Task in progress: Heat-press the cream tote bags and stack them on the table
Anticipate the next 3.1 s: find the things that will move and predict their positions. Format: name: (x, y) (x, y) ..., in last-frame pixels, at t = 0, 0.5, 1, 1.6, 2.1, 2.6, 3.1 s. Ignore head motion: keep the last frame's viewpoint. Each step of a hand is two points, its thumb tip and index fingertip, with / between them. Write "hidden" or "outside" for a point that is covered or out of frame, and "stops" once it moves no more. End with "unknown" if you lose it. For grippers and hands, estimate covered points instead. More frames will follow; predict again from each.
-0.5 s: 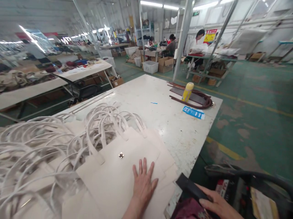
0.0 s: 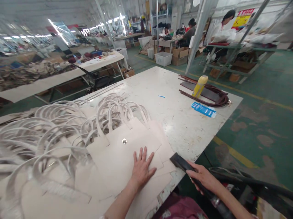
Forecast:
black vacuum nozzle with hose: (189, 170) (176, 186) (167, 194) outside outside outside outside
left hand: (151, 170)/(150, 154) (149, 166)/(149, 155) (122, 185)/(127, 175) unknown
right hand: (182, 170)/(178, 160) (172, 190)/(165, 176) (160, 211)/(167, 189) outside outside outside outside

